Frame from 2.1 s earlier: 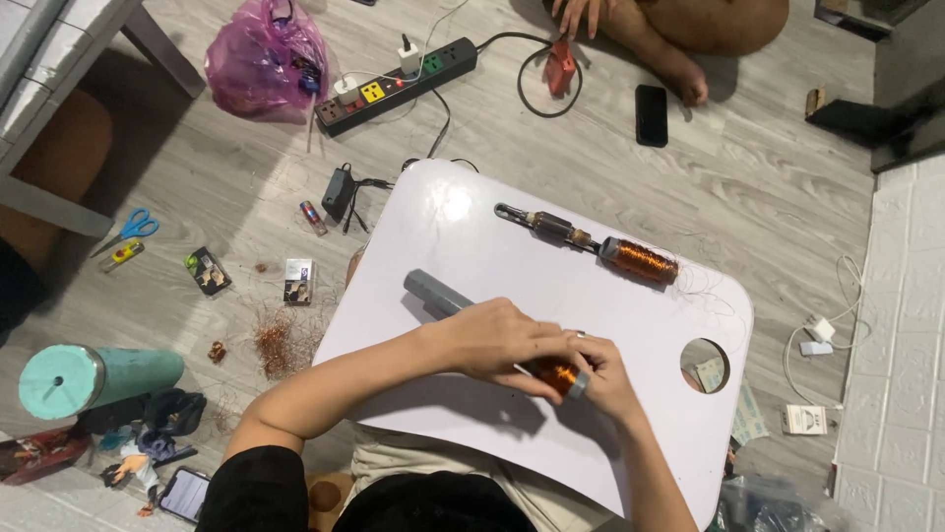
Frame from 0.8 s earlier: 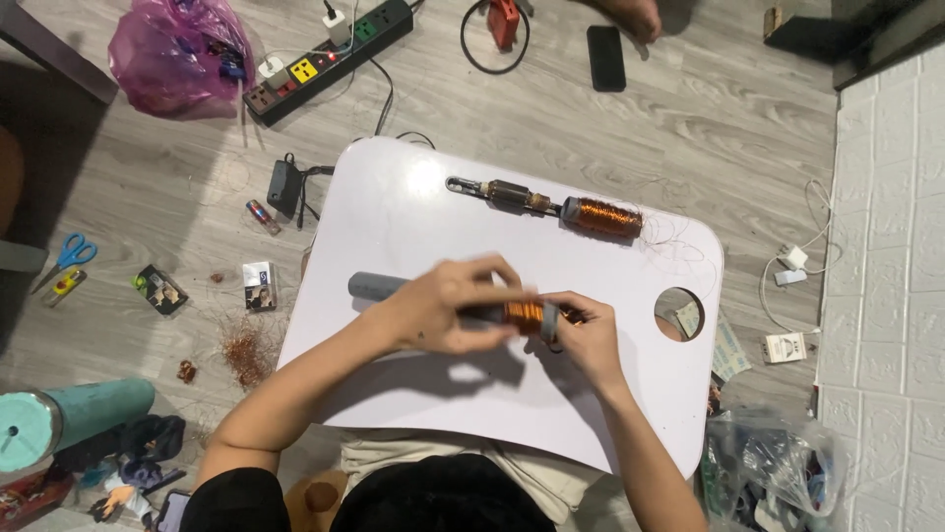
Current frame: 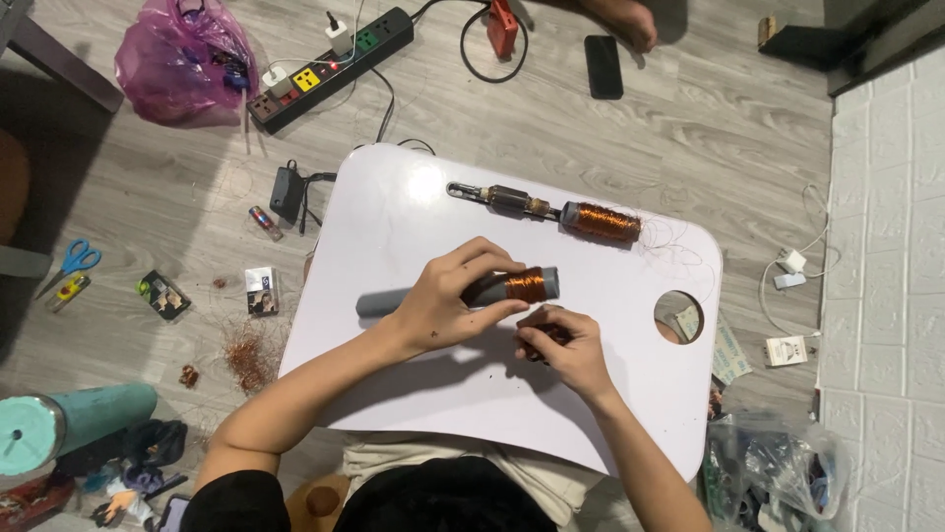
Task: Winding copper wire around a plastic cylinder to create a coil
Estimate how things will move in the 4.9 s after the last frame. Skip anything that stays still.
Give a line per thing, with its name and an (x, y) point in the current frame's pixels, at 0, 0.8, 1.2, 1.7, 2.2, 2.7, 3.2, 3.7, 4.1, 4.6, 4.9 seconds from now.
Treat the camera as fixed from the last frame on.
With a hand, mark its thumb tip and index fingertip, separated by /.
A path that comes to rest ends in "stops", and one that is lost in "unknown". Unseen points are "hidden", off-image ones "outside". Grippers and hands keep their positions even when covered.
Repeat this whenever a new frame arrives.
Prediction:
long grey plastic pipe with copper coil: (459, 294) (435, 305) (441, 287) (463, 298) (455, 289) (450, 284) (452, 285) (458, 302) (445, 293) (438, 285) (436, 276)
small motor core with copper wire: (543, 340) (558, 342) (547, 335) (555, 330) (544, 325) (524, 316) (507, 321) hidden hidden hidden (528, 324)
left hand: (526, 306)/(524, 271) (499, 358)/(506, 338) (523, 299)/(521, 278) (533, 317)/(536, 280) (529, 304)/(522, 268) (525, 295)/(517, 261) (524, 299)/(520, 262) (533, 335)/(532, 305) (505, 345)/(517, 322) (506, 311)/(511, 300) (513, 284)/(515, 259)
right hand: (520, 333)/(519, 331) (540, 325)/(544, 344) (528, 323)/(521, 314) (526, 317)/(527, 313) (522, 316)/(521, 315) (529, 313)/(527, 322) (528, 315)/(525, 310) (512, 325)/(524, 317) (527, 311)/(533, 310) (531, 309)/(531, 311) (533, 307)/(525, 297)

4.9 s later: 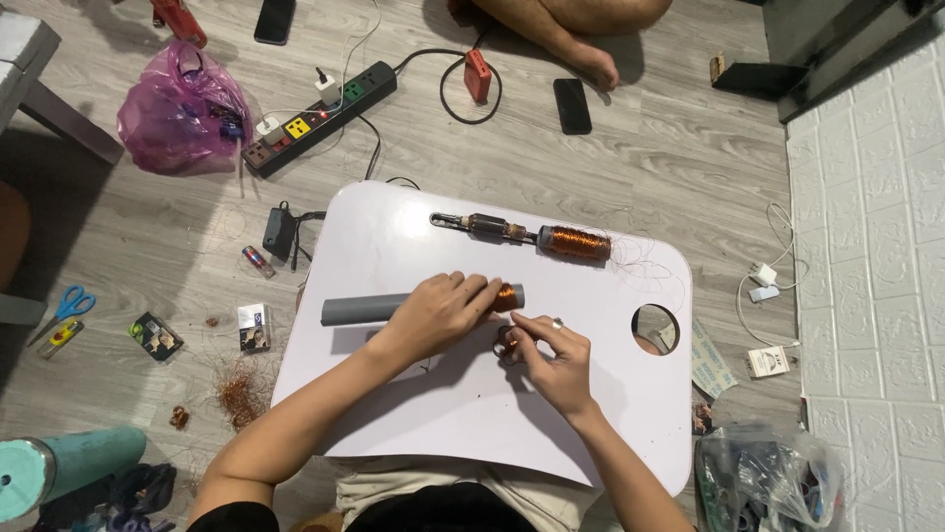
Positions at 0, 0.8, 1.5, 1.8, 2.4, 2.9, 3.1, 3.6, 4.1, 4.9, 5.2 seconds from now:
long grey plastic pipe with copper coil: (422, 304) (442, 328) (416, 306) (434, 311) (421, 326) (426, 316) (440, 322) (448, 337) (452, 342) (415, 313) (435, 325)
small motor core with copper wire: (509, 346) (519, 349) (527, 352) (490, 356) (533, 360) (471, 295) (447, 270) hidden hidden hidden hidden
left hand: (495, 309)/(496, 286) (498, 354)/(494, 321) (483, 326)/(487, 305) (500, 333)/(496, 299) (480, 371)/(485, 342) (497, 328)/(492, 298) (505, 340)/(502, 307) (511, 360)/(508, 327) (508, 375)/(508, 341) (479, 336)/(481, 321) (503, 348)/(491, 320)
right hand: (514, 329)/(506, 320) (496, 345)/(499, 348) (502, 337)/(497, 338) (502, 341)/(492, 343) (507, 347)/(506, 351) (497, 351)/(498, 349) (488, 360)/(489, 341) (484, 367)/(494, 331) (488, 378)/(490, 378) (506, 355)/(503, 359) (503, 352)/(497, 362)

